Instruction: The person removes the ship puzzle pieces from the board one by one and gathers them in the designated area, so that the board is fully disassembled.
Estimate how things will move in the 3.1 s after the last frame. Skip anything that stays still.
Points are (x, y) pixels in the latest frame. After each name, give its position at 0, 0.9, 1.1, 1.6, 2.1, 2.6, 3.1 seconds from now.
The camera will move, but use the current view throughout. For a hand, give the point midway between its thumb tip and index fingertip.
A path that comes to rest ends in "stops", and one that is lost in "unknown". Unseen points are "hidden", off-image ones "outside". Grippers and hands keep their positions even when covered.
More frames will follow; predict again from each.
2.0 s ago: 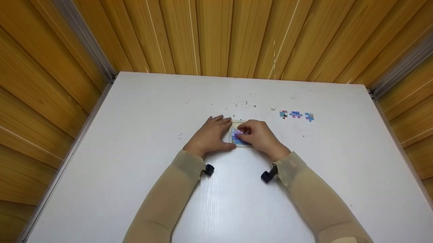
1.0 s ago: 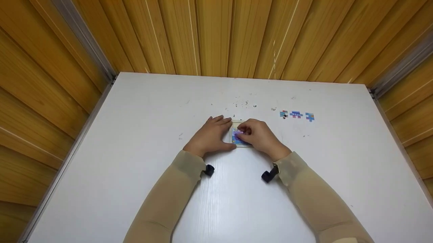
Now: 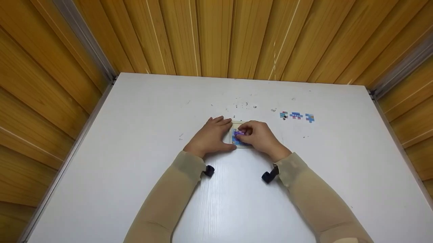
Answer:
blue and purple puzzle piece: (239, 134) (256, 126) (267, 124) (280, 124) (284, 128) stops
right hand: (241, 136) (260, 129) (270, 127) (284, 125) (287, 130) (289, 133) (286, 128)

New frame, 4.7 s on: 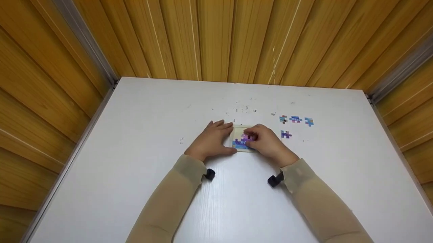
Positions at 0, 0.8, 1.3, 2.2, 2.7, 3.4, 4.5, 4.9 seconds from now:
pink ship cabin puzzle piece: (245, 138) (245, 138) (246, 137) (246, 137) (245, 138) (246, 137) (268, 132) (291, 131)
right hand: (249, 140) (248, 139) (248, 139) (249, 139) (248, 139) (248, 140) (270, 136) (292, 133)

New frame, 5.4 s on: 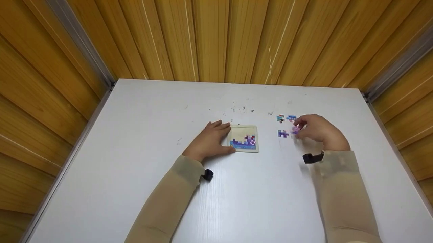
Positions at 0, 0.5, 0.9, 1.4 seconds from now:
right hand: (298, 133) (299, 135) (298, 133) (287, 117)

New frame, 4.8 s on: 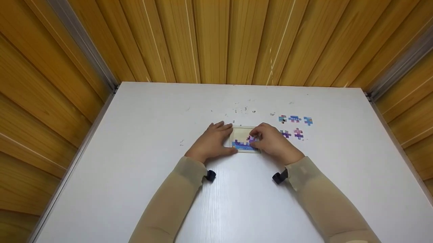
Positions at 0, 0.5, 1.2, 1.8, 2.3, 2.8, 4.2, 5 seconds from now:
purple puzzle piece with lifebuoy top: (252, 139) (252, 138) (252, 139) (252, 139) (252, 139) (261, 131) (308, 132) (311, 134)
right hand: (253, 142) (254, 141) (253, 142) (252, 142) (253, 142) (263, 133) (310, 134) (315, 138)

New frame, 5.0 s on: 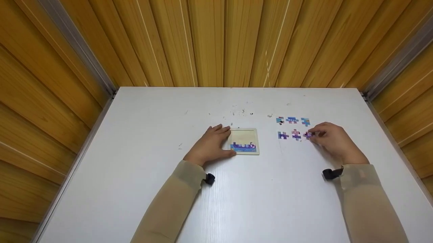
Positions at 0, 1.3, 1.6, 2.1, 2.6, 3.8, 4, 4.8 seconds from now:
right hand: (312, 138) (289, 130) (271, 125) (255, 128) (247, 136) (239, 148) stops

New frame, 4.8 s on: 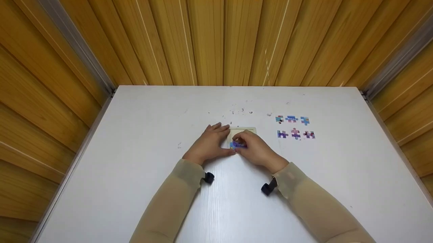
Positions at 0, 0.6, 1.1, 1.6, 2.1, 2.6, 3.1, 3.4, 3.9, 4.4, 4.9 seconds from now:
blue water corner puzzle piece: (235, 145) (236, 145) (235, 146) (235, 145) (238, 145) (260, 136) (282, 136) (289, 138) (290, 144) (285, 149) (284, 148)
right hand: (238, 147) (238, 147) (237, 148) (238, 147) (242, 147) (263, 139) (286, 140) (292, 142) (293, 147) (290, 152) (288, 151)

